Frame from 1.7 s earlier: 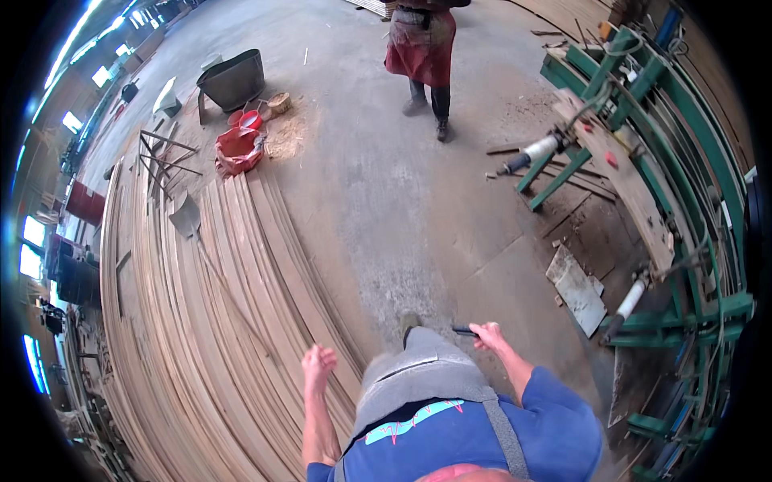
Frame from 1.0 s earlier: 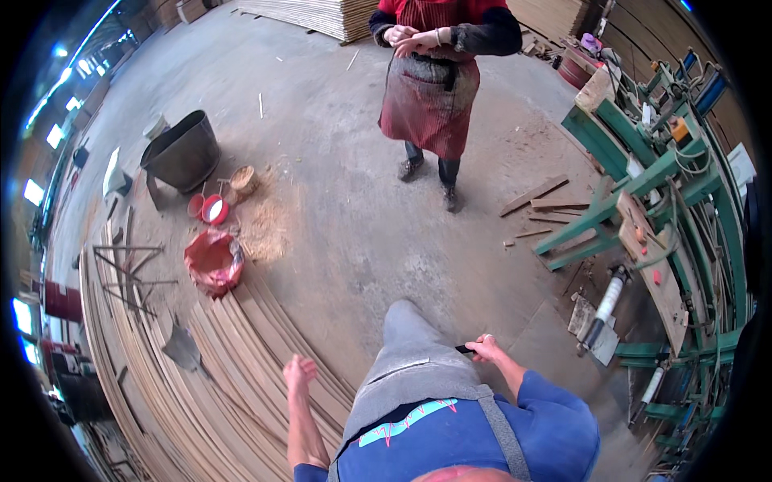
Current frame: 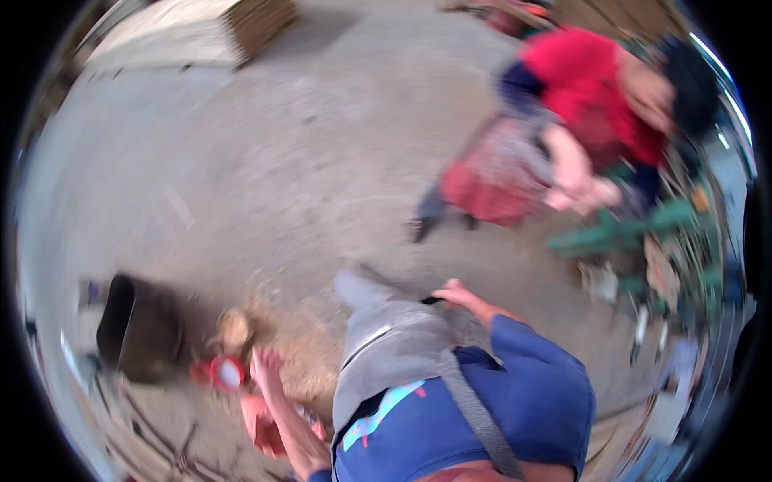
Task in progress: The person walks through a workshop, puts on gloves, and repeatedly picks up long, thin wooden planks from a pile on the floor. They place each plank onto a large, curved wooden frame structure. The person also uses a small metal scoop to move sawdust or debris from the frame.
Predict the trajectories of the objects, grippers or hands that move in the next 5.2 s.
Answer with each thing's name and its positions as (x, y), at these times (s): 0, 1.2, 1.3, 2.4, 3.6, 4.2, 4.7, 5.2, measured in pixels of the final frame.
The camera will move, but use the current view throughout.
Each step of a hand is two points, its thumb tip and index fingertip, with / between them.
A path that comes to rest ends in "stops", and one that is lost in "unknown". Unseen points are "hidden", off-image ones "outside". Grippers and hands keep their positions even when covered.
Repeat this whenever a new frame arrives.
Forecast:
black phone: (433, 300) (158, 145) (151, 142) (59, 197) (36, 277) (36, 317) hidden hidden
left hand: (255, 350)/(264, 352) (103, 235)/(108, 234) (108, 236)/(112, 235) (69, 245)/(72, 242) (52, 312)/(52, 310) (48, 344)/(48, 342) unknown
right hand: (435, 294)/(447, 301) (158, 144)/(164, 142) (149, 141)/(155, 139) (57, 194)/(61, 192) (35, 276)/(36, 273) unknown

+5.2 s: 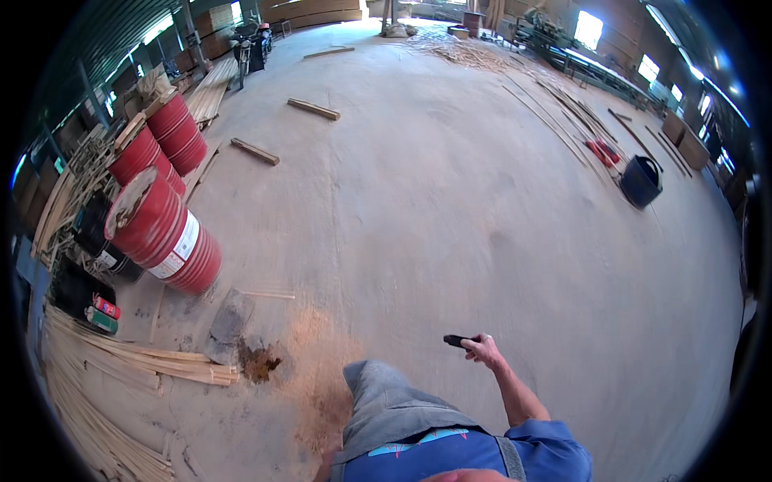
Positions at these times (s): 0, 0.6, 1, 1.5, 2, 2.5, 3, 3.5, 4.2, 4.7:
black phone: (457, 342) (397, 200) (373, 148) (311, 125) (270, 112) (253, 120) (218, 111) (188, 99) (169, 90) hidden
left hand: (338, 432)/(342, 437) (303, 196)/(307, 203) (306, 229)/(309, 234) (255, 137)/(258, 141) (251, 183)/(254, 188) (185, 125)/(188, 127) (167, 102)/(169, 108) (165, 101)/(168, 100) (160, 96)/(161, 95) (179, 114)/(182, 113)
right hand: (466, 341)/(469, 348) (432, 251)/(438, 255) (377, 142)/(381, 148) (335, 139)/(340, 142) (271, 108)/(276, 111) (253, 117)/(257, 118) (219, 108)/(223, 109) (190, 97)/(191, 99) (171, 91)/(170, 88) (209, 102)/(211, 103)

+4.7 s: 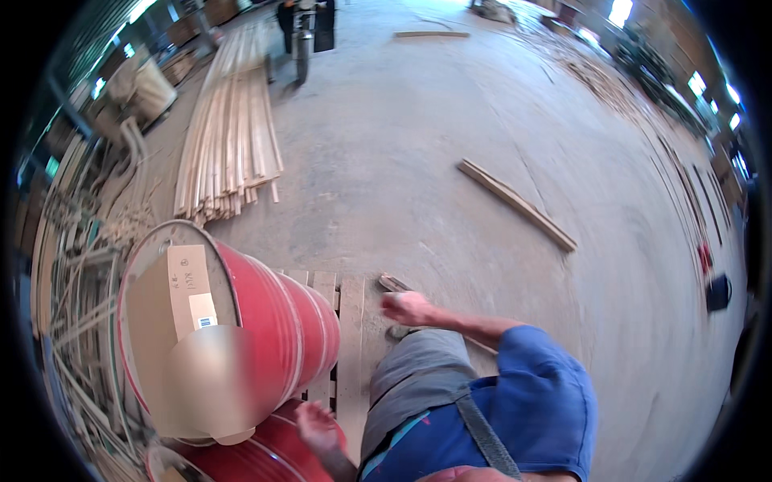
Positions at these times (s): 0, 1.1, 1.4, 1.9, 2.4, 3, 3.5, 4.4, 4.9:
left hand: (296, 410)/(305, 404) (480, 425)/(476, 429) (549, 377)/(546, 382) (582, 370)/(581, 378) (657, 359)/(656, 362) unknown
right hand: (386, 313)/(388, 307) (571, 433)/(566, 435) (585, 441)/(581, 445) (629, 425)/(625, 427) (621, 461)/(618, 461) outside outside unknown

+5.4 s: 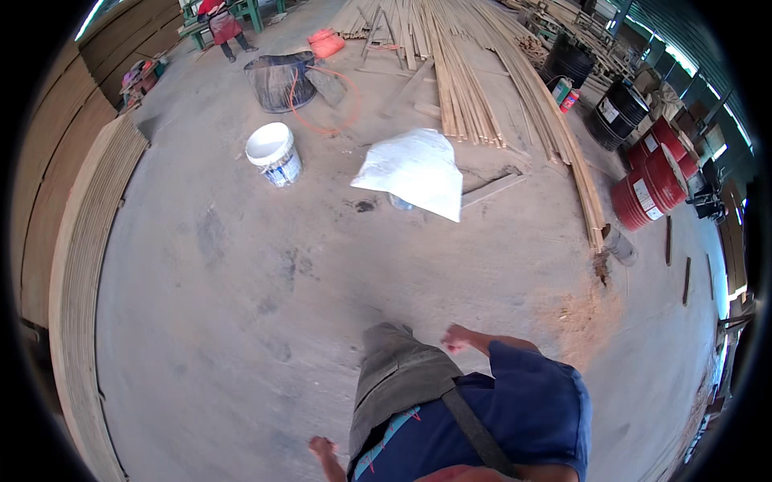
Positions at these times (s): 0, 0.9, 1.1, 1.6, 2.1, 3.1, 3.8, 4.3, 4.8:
left hand: (318, 433)/(319, 434) (166, 274)/(166, 276) (133, 201)/(136, 206) (153, 184)/(152, 185) (152, 102)/(152, 104) (203, 36)/(204, 37) (233, 26)/(232, 26) (256, 6)/(256, 6) outside
right hand: (441, 344)/(447, 348) (243, 208)/(243, 212) (241, 211)/(242, 215) (198, 109)/(199, 113) (213, 105)/(211, 107) (240, 49)/(240, 50) (265, 19)/(264, 19) (290, 3)/(290, 4) outside

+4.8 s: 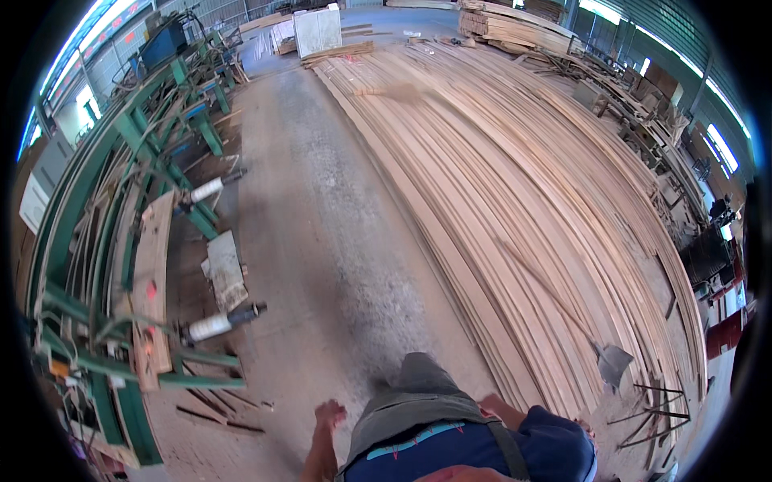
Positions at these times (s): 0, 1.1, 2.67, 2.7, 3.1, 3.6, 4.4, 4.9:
left hand: (333, 401)/(336, 405) (291, 118)/(293, 122) (273, 82)/(274, 82) (272, 80)/(273, 80) (269, 53)/(270, 54) (265, 54)/(266, 56) (272, 9)/(272, 8) (279, 17)/(280, 16)
right hand: (474, 404)/(478, 413) (383, 161)/(383, 160) (311, 66)/(311, 66) (312, 68)/(313, 69) (306, 54)/(305, 55) (271, 11)/(273, 8) (276, 19)/(276, 19) (286, 27)/(285, 27)

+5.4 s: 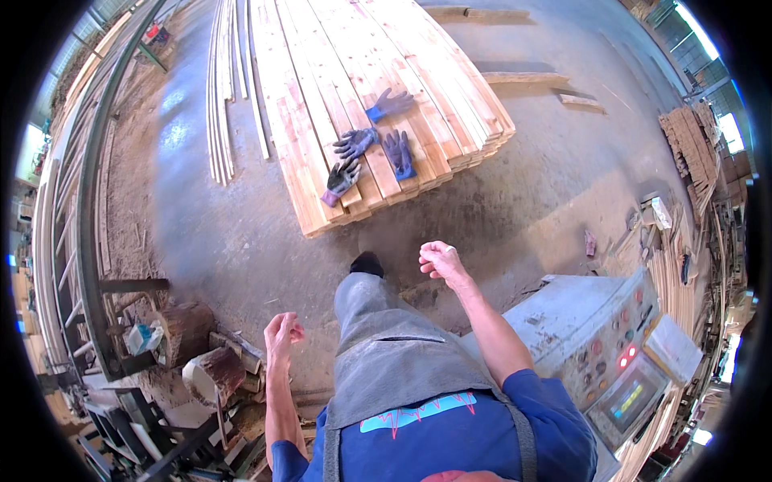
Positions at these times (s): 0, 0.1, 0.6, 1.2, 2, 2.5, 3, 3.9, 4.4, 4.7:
purple work glove with blue cuff: (391, 106) (391, 106) (391, 106) (390, 109) (384, 107) (307, 206) (212, 269) (140, 321) (153, 370) (132, 365)
purple work glove with blue cuff: (399, 154) (399, 154) (399, 154) (413, 146) (396, 122) (312, 200) (238, 284) (160, 313) (148, 329) (134, 344)
left hand: (292, 312)/(297, 316) (300, 247)/(305, 253) (353, 149)/(356, 158) (368, 119)/(365, 127) (388, 112)/(386, 114) (322, 217)/(315, 209) (213, 274)/(220, 272) (145, 309)/(140, 304) (145, 367)/(148, 364) (128, 365)/(132, 356)
right hand: (424, 252)/(423, 251) (427, 228)/(428, 228) (414, 181)/(421, 179) (427, 168)/(431, 170) (393, 128)/(396, 132) (321, 206)/(324, 210) (229, 280)/(233, 271) (148, 318)/(147, 309) (141, 340)/(145, 345) (132, 355)/(135, 362)

